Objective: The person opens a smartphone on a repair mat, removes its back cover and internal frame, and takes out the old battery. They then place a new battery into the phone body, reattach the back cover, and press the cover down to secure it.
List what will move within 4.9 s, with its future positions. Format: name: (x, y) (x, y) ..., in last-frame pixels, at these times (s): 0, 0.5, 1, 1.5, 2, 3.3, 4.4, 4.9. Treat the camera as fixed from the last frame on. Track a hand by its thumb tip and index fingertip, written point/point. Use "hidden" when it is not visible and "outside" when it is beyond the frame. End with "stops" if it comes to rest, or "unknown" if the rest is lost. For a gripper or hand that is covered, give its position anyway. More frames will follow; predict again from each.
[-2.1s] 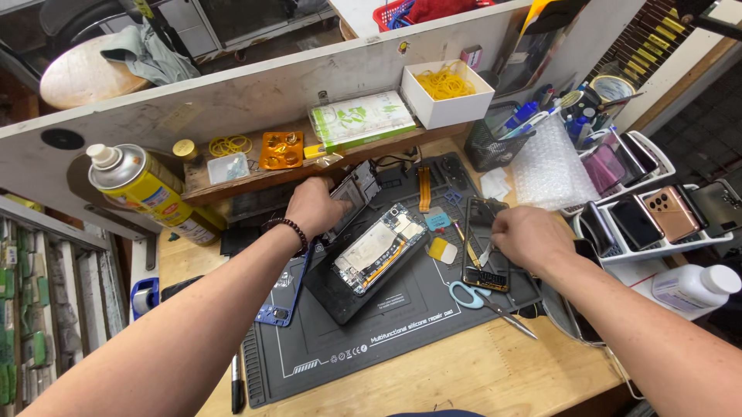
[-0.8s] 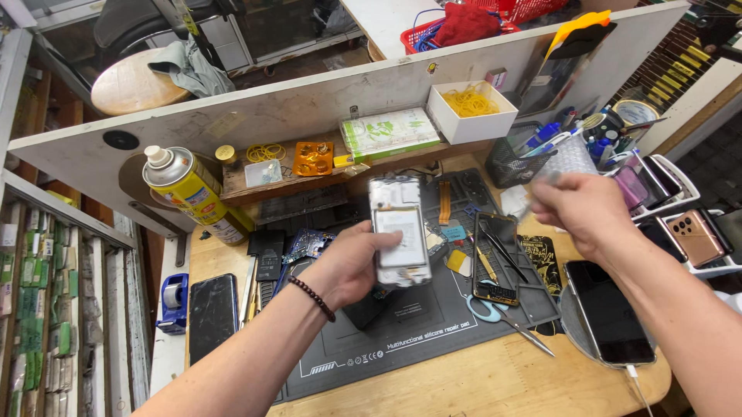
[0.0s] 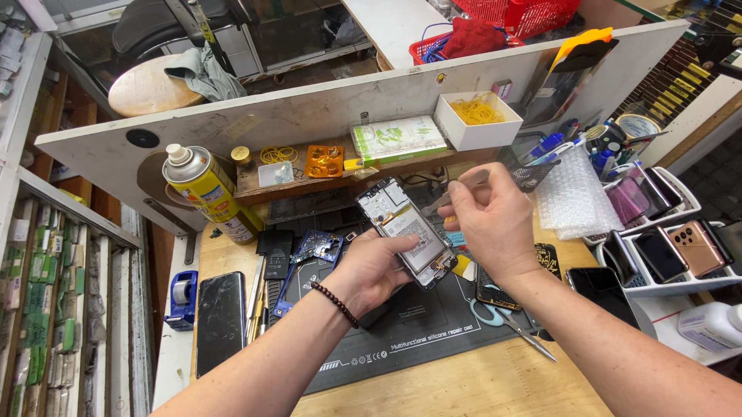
silver phone chassis: (407, 231) (405, 225) (408, 223) (400, 217) (398, 215) (433, 249) (378, 192) (391, 189)
white phone battery: (413, 236) (412, 231) (415, 229) (404, 225) (401, 221) (408, 241) (372, 210) (452, 218)
flat metal pry tool: (461, 189) (463, 193) (460, 195) (464, 188) (466, 195) (532, 252) stops
open smartphone with exposed circuit board: (403, 251) (403, 251) (403, 251) (403, 251) (403, 251) (403, 251) (403, 251) (417, 244)
left hand: (414, 236)/(415, 225) (412, 229)/(413, 218) (416, 229)/(418, 218) (402, 210)/(407, 204) (425, 209)/(394, 193) (403, 218)/(429, 225) (386, 215)/(362, 191) (415, 248)/(423, 237)
right hand: (453, 185)/(458, 187) (443, 195)/(438, 197) (439, 200)/(439, 203) (444, 187)/(434, 195) (446, 194)/(438, 199) (452, 232)/(440, 241) (398, 184)/(395, 198) (466, 209)/(467, 209)

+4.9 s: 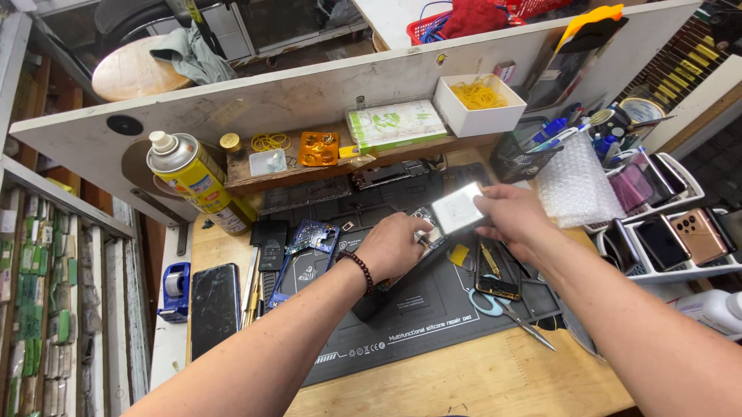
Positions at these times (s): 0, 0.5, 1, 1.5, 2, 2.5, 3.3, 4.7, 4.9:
white phone battery: (459, 208) (421, 236) (391, 246) (394, 245) (410, 249) (396, 239) stops
open smartphone with exposed circuit board: (417, 235) (397, 261) (397, 249) (402, 246) (418, 241) (405, 235) stops
left hand: (416, 244)/(426, 231) (412, 244)/(408, 224) (388, 295)/(372, 247) (399, 288)/(370, 255) (422, 280)/(382, 254) (393, 242)/(392, 234) (401, 240)/(397, 242) stops
right hand: (476, 199)/(477, 199) (428, 227)/(426, 226) (411, 241)/(414, 230) (438, 235)/(442, 244) (425, 260)/(417, 251) (421, 237)/(406, 229) (431, 228)/(420, 232) (424, 216)/(415, 211) (427, 216)/(419, 217)

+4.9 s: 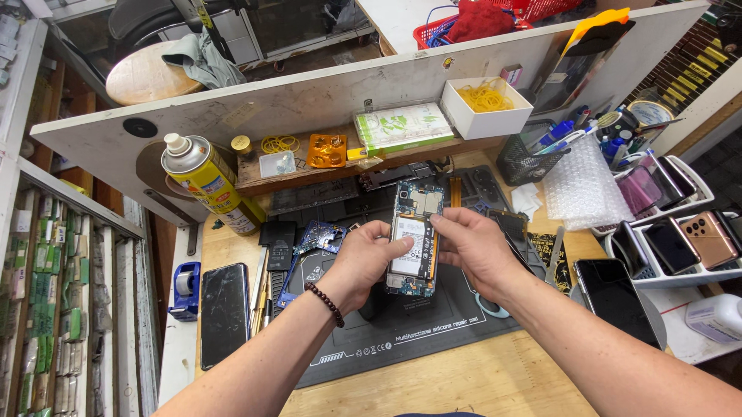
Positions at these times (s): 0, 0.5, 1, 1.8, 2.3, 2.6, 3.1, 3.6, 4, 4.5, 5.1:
white phone battery: (407, 246) (404, 249) (404, 253) (405, 251) (398, 250) (401, 249) (404, 250) (395, 252) (390, 242) stops
open smartphone with exposed circuit board: (414, 240) (411, 242) (411, 245) (411, 242) (405, 241) (407, 240) (411, 240) (401, 244) stops
left hand: (412, 242)/(403, 241) (417, 229)/(407, 221) (422, 225)/(414, 226) (418, 217)/(411, 224) (411, 220)/(404, 223) (416, 221)/(407, 223) (416, 216)/(409, 225) (413, 223)/(401, 226) (408, 243)/(391, 219) (406, 275)/(404, 242) (400, 267)/(407, 252)
right hand: (437, 218)/(429, 219) (433, 217)/(429, 223) (432, 220)/(428, 225) (429, 217)/(430, 224) (430, 222)/(421, 222) (429, 218)/(423, 221) (427, 214)/(426, 222) (426, 222)/(423, 230) (432, 257)/(426, 235) (434, 261)/(426, 236) (426, 267)/(415, 246)

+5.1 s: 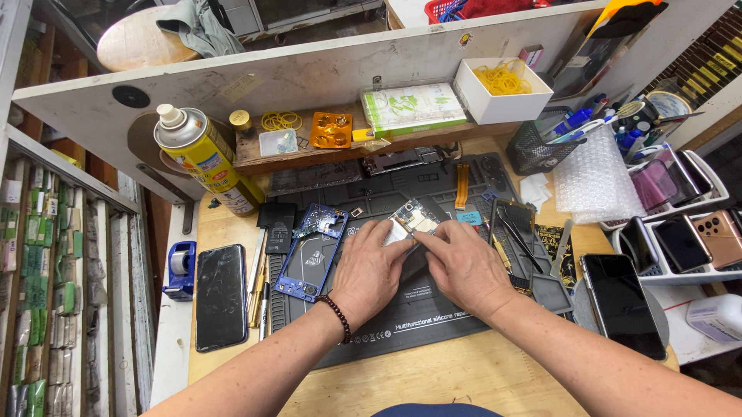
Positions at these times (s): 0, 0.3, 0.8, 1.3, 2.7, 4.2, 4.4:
left hand: (403, 257)/(411, 242) (403, 257)/(409, 238) (404, 255)/(410, 236) (404, 255)/(411, 238) (412, 254)/(398, 218) (408, 222)/(395, 215) (409, 220)/(398, 213)

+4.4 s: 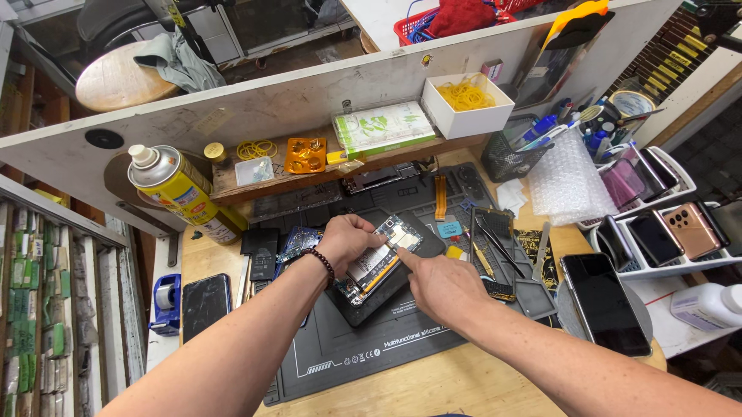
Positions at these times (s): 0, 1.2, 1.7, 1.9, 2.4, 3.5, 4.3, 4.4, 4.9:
white phone battery: (368, 262) (368, 262) (369, 261) (369, 261) (380, 250) (386, 255) stops
open smartphone with exposed circuit board: (376, 261) (376, 260) (377, 260) (377, 260) (383, 255) (390, 258) stops
black rectangular pad: (381, 273) (381, 273) (381, 273) (381, 273) (397, 266) stops
black tweezers: (502, 251) (502, 251) (502, 251) (502, 251) (502, 251) hidden (490, 230) (494, 230) (493, 253)
left hand: (386, 238)/(374, 233) (387, 240)/(375, 232) (384, 239)/(374, 232) (385, 241)/(375, 233) (403, 280)/(371, 233) (401, 293)/(377, 236) (406, 298)/(377, 236) stops
right hand: (416, 277)/(403, 251) (414, 278)/(403, 249) (415, 281)/(405, 250) (415, 279)/(404, 250) (421, 273)/(417, 235) (461, 231)/(462, 229) (490, 239)/(502, 242) (491, 238)/(503, 243) (509, 235)/(511, 232)

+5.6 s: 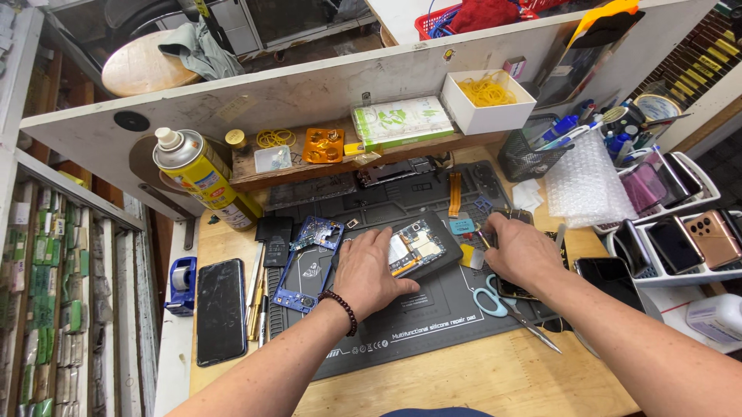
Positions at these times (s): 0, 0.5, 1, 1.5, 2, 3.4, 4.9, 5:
white phone battery: (397, 249) (397, 249) (397, 249) (381, 255) stops
black rectangular pad: (414, 259) (414, 259) (414, 259) (397, 264) (397, 266) (398, 275) stops
black phone midframe: (512, 253) (522, 258) (523, 259) (522, 253) (517, 250) (425, 214) (391, 228) (376, 224)
small gold screwdriver: (485, 240) (482, 231) (500, 225) (544, 223) (550, 227) (460, 231) (466, 215) (459, 219)
left hand: (416, 291)/(388, 229) (417, 292)/(387, 229) (415, 292)/(386, 225) (338, 264)/(334, 255) (345, 266)/(342, 261) (411, 281)/(387, 221) (373, 274)/(361, 223) (361, 266)/(343, 216)
right hand: (489, 253)/(492, 233) (481, 233)/(485, 235) (495, 215)/(493, 216) (535, 238)/(548, 226) (534, 240)/(541, 239) (449, 231)/(449, 236) (449, 215)/(454, 222) (443, 221)/(449, 223)

